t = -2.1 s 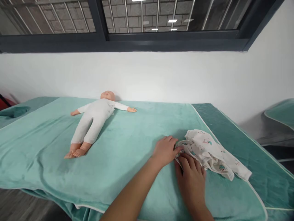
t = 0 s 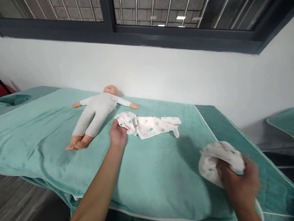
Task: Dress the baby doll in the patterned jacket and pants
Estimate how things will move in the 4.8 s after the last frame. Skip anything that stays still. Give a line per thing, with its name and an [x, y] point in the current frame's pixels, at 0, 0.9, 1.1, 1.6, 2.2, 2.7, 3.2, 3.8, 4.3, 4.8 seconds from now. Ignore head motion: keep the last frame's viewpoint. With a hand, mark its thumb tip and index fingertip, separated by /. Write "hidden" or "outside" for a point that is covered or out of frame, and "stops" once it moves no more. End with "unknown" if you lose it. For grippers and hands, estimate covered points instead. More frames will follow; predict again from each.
white patterned baby jacket: [148, 126] [150, 87] [134, 133] [128, 142] [148, 139] [152, 144] [149, 167] [147, 156] [147, 141] [149, 130]
white patterned baby pants: [220, 161] [213, 162] [214, 165] [221, 171] stops
left hand: [117, 118]/[118, 117] [125, 71]/[134, 82] [163, 123]/[161, 130] [153, 140]/[156, 132] [137, 129]/[132, 133] [124, 124]/[118, 130] [112, 124]/[112, 120] [138, 134]/[137, 130] [139, 122]/[134, 111] [143, 115]/[137, 105]
right hand: [215, 158]/[223, 152] [215, 159]/[218, 155] [212, 158]/[218, 148] [167, 135]/[163, 130] [167, 141]/[163, 129] [190, 127]/[175, 125] [188, 129]/[179, 126] [154, 136]/[157, 132] [153, 127]/[157, 117] [154, 119]/[160, 111]

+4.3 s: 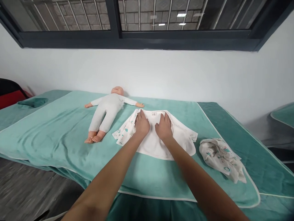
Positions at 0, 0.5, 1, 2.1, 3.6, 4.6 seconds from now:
white patterned baby jacket: [154, 135] [155, 127] [155, 128] [155, 128] [157, 131] [161, 126]
left hand: [146, 119]/[140, 109] [149, 112]/[143, 104] [148, 113]/[142, 107] [151, 114]/[148, 110] [151, 120]/[152, 121] [142, 128]/[145, 125]
right hand: [159, 123]/[162, 114] [159, 116]/[164, 109] [158, 116]/[164, 111] [159, 116]/[163, 110] [154, 116]/[156, 111] [144, 123]/[146, 116]

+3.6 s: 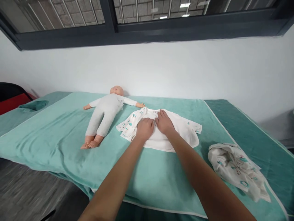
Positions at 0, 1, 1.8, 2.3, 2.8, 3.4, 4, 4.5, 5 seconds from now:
white patterned baby jacket: [159, 134] [163, 128] stops
left hand: [152, 121]/[153, 122] [142, 131]/[145, 128] [122, 121]/[123, 121] [115, 124]/[116, 115] [136, 128]/[135, 125] [129, 136]/[130, 131] [135, 139]/[138, 134] [130, 139]/[136, 136] [124, 142]/[130, 136]
right hand: [156, 117]/[157, 112] [145, 126]/[146, 117] [145, 120]/[148, 114] [144, 119]/[146, 112] [144, 114]/[146, 108] [147, 114]/[147, 109] [149, 115]/[147, 110] stops

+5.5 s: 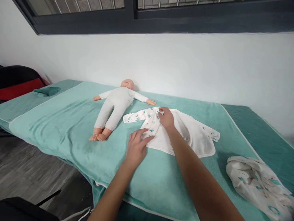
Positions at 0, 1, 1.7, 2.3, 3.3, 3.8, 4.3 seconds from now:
left hand: [143, 141]/[153, 136] [138, 119]/[139, 113] [138, 116]/[143, 112] [145, 116]/[145, 118] [153, 136]/[153, 134] [151, 139]/[152, 141] [125, 130]/[121, 125]
right hand: [160, 112]/[158, 109] [159, 112]/[157, 110] [159, 112]/[157, 110] [159, 112]/[157, 110] [161, 111]/[161, 112] [161, 114]/[163, 115] [150, 115]/[149, 109]

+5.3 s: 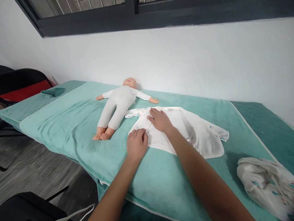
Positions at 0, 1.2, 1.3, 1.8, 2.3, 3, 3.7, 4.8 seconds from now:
white patterned baby jacket: [180, 131] [173, 132] [173, 132] [173, 133] [172, 131] [180, 131] [179, 131] [176, 132]
right hand: [149, 116]/[148, 111] [207, 160]/[200, 154] [207, 158]/[201, 157] [208, 147]/[202, 145] [184, 134]/[187, 124] [155, 113]/[154, 110] [152, 118]/[155, 110] [144, 135]/[147, 124]

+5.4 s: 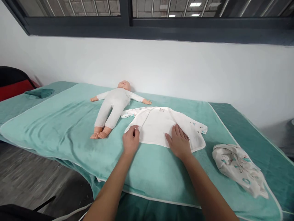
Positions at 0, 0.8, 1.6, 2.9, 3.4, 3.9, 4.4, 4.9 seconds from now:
baby doll in white bodysuit: [117, 99] [117, 99] [138, 101] [167, 123] [171, 126] [171, 126] [170, 125] [170, 123]
white patterned baby jacket: [164, 128] [163, 129] [163, 129] [153, 127] [150, 130] [149, 130] [149, 130] [148, 127]
left hand: [136, 128]/[138, 127] [110, 114]/[106, 107] [132, 100]/[135, 100] [149, 119]/[152, 117] [136, 113]/[138, 114] [138, 111]/[138, 114] [142, 110]/[143, 113] [145, 108]/[144, 112]
right hand: [167, 133]/[174, 126] [133, 96]/[136, 95] [140, 79]/[142, 82] [142, 111]/[143, 108] [146, 112]/[150, 109] [146, 113]/[151, 111] [148, 110]/[149, 108] [186, 114]/[186, 114]

